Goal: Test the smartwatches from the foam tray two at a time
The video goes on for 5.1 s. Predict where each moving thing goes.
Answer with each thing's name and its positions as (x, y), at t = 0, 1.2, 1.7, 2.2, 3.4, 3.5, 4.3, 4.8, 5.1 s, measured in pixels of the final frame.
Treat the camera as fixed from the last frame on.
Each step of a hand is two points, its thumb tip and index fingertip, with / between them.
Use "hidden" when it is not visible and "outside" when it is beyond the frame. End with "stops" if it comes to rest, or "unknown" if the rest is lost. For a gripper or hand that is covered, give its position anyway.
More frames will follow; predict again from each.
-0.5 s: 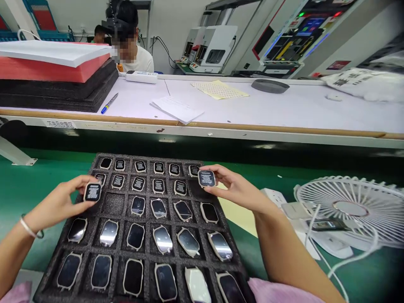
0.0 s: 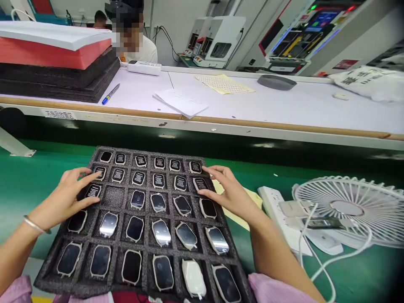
silver smartwatch body: (138, 199) (147, 149) (237, 170) (166, 195) (135, 158) stops
silver smartwatch body: (158, 203) hidden (145, 165) (156, 155) (152, 158) stops
left hand: (98, 195)/(102, 173) (171, 163)/(159, 145) (251, 219)/(243, 172) (180, 194)/(180, 186) (142, 161)/(140, 146) stops
right hand: (198, 186)/(198, 168) (156, 165)/(144, 171) (149, 167)/(145, 155) (154, 161)/(151, 148) (160, 160)/(149, 148) stops

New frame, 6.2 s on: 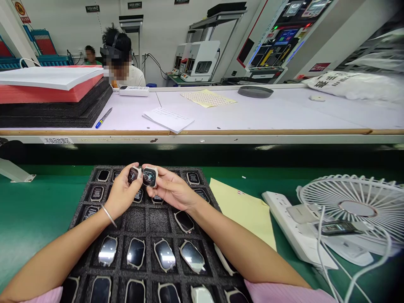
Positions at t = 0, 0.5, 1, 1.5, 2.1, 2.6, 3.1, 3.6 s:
right hand: (155, 179)/(144, 166) (155, 180)/(144, 167) (155, 173)/(151, 165) (155, 178)/(151, 165) (154, 177)/(151, 166) stops

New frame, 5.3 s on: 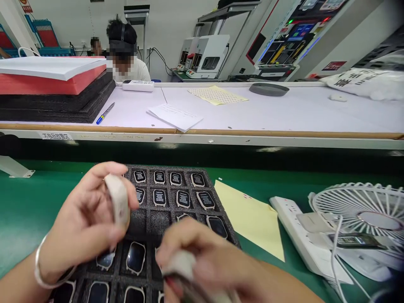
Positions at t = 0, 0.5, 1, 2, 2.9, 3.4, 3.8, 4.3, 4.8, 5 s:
silver smartwatch body: (118, 200) (140, 178) (140, 180) (139, 177) (141, 178) stops
silver smartwatch body: (186, 276) (162, 175) (158, 179) stops
left hand: (136, 211)/(124, 170) (141, 176)/(140, 167) (142, 175)/(141, 168) (144, 184)/(140, 166) (146, 188)/(142, 168) (144, 189)/(142, 168) (146, 186)/(141, 168) stops
right hand: (188, 271)/(168, 220) (164, 171)/(160, 165) (157, 179)/(156, 170) (156, 187)/(155, 169) (160, 188)/(155, 168) (159, 189)/(155, 168) (156, 186)/(154, 168) (157, 182)/(157, 170) (155, 189)/(155, 169) (155, 189)/(155, 169)

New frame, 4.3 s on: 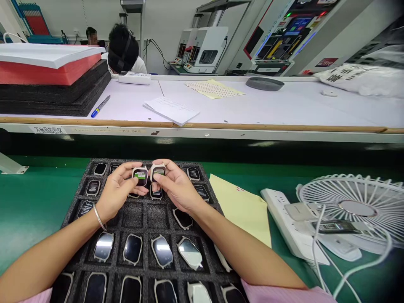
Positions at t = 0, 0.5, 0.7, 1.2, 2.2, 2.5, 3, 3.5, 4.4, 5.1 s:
silver smartwatch body: (140, 177) (139, 175) (138, 174) (136, 167) outside outside outside (132, 162) (139, 174) (135, 170)
silver smartwatch body: (158, 173) (156, 173) (156, 173) (153, 168) hidden hidden hidden (153, 163) (155, 172) (154, 169)
left hand: (142, 177)/(140, 165) (141, 179)/(139, 164) (141, 179)/(139, 164) (137, 172)/(137, 157) unknown
right hand: (153, 176)/(153, 164) (152, 183)/(152, 164) (152, 183)/(152, 164) (159, 157)/(150, 156) unknown

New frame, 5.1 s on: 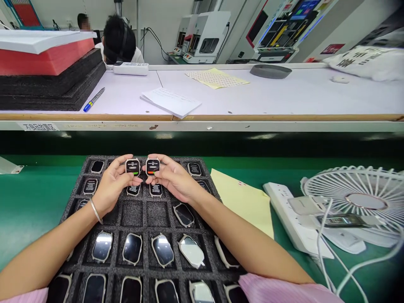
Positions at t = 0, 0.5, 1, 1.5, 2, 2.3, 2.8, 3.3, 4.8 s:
silver smartwatch body: (133, 167) (134, 168) (132, 169) (108, 212) (109, 207) (105, 201) (105, 201) hidden hidden
silver smartwatch body: (153, 166) (152, 167) (153, 169) (132, 212) (130, 208) stops
silver smartwatch body: (184, 215) (184, 215) (184, 215) (184, 215) (184, 215) (184, 215) (190, 210) (125, 169) (123, 183)
silver smartwatch body: (208, 209) (208, 209) (208, 209) (208, 209) (208, 209) (208, 209) (204, 202) (163, 177) (140, 188)
left hand: (136, 172)/(132, 157) (134, 171)/(135, 157) (142, 177)/(137, 160) (105, 221)/(111, 204) (114, 207)/(116, 193) (152, 201)/(152, 197) (187, 213)/(187, 208) (138, 172)/(134, 164) (132, 185)/(131, 169)
right hand: (153, 174)/(149, 158) (153, 177)/(149, 158) (151, 173)/(148, 161) (133, 224)/(126, 206) (156, 169)/(150, 150) (170, 169)/(163, 165) (197, 201)/(200, 198) (160, 170)/(155, 169) (146, 193)/(134, 176)

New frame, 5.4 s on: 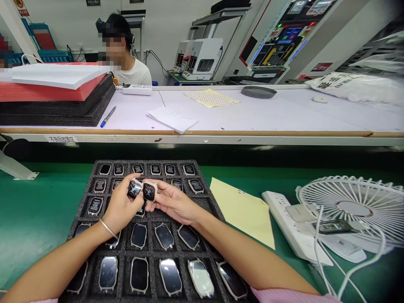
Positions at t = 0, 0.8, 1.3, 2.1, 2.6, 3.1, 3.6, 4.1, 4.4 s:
silver smartwatch body: (149, 191) (149, 191) (148, 191) (149, 192) (155, 183) (155, 186) stops
left hand: (141, 192)/(140, 176) (139, 191)/(137, 175) (139, 192)/(138, 176) (142, 192)/(139, 177) (138, 181)/(136, 172) (140, 183)/(140, 172) (144, 189)/(142, 179) (146, 190)/(141, 180) (145, 193)/(142, 179)
right hand: (155, 196)/(143, 182) (154, 196)/(144, 182) (154, 197)/(144, 182) (155, 197)/(144, 183) (157, 185)/(151, 173) (156, 190)/(151, 176) (155, 188)/(151, 178) (155, 192)/(151, 179) (155, 195)/(151, 178)

